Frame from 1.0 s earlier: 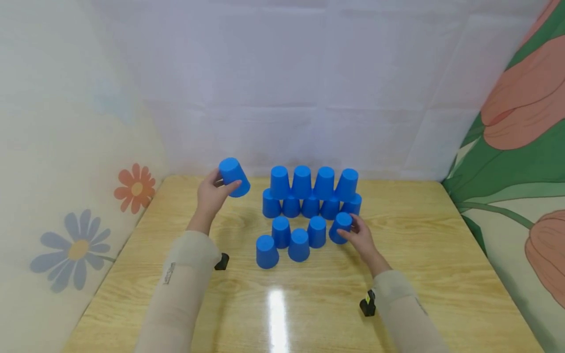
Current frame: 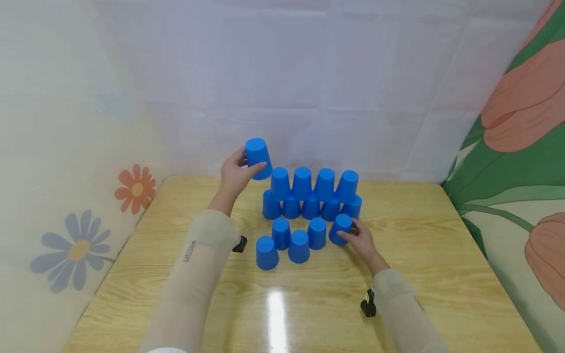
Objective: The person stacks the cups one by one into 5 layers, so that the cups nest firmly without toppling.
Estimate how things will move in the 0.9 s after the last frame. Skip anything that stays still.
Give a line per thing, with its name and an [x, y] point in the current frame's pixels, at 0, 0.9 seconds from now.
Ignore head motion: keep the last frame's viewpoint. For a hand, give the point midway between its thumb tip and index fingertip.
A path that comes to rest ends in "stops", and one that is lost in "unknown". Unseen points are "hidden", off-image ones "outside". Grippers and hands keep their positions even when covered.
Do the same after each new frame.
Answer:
blue plastic cup: [259, 159] [297, 154]
left hand: [240, 153] [279, 149]

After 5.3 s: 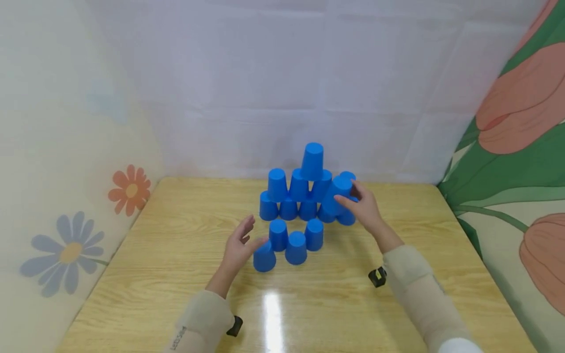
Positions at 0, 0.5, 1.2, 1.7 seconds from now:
blue plastic cup: [337, 196] [339, 183] [342, 166] [339, 162]
left hand: [243, 224] [245, 232] [247, 242] [247, 244]
right hand: [320, 187] [321, 174] [325, 159] [321, 154]

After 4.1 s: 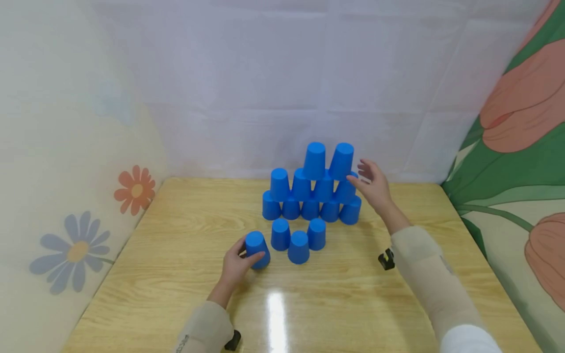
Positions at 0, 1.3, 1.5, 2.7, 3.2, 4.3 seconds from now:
blue plastic cup: [257, 250] [251, 217] [252, 210] [261, 172] [271, 163] [289, 158]
left hand: [241, 240] [236, 210] [236, 203] [247, 164] [253, 157] [271, 152]
right hand: [335, 167] [319, 216] [317, 220] [301, 228] stops

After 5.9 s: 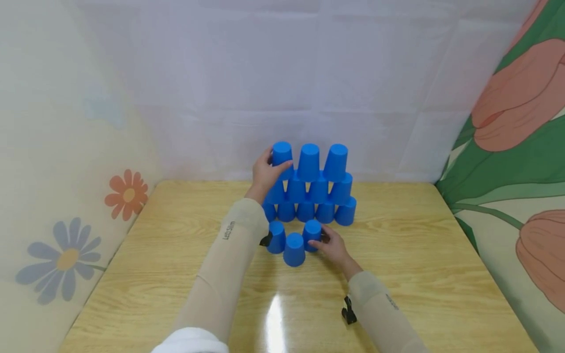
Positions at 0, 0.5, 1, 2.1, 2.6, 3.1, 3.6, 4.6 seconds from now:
blue plastic cup: [312, 235] [312, 235] [312, 236] [310, 227] [313, 215] [319, 203] [322, 186] [332, 147]
left hand: [265, 152] [254, 149] [244, 159] [240, 198] [247, 211] [252, 223] [256, 227] [261, 229]
right hand: [293, 229] [293, 228] [292, 228] [292, 220] [295, 211] [300, 198] [304, 181] [313, 143]

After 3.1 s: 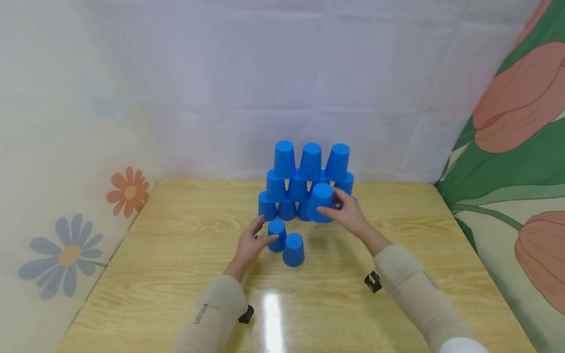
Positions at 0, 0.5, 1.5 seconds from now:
blue plastic cup: [320, 202] [324, 185] [334, 147]
right hand: [302, 197] [306, 180] [315, 142]

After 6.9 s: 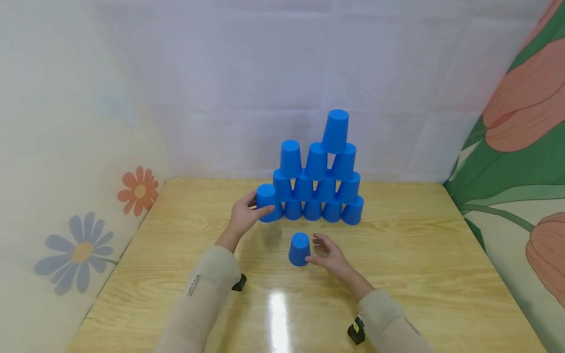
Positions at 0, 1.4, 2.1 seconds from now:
blue plastic cup: [267, 203] [276, 167] [283, 152]
left hand: [251, 196] [261, 161] [268, 148]

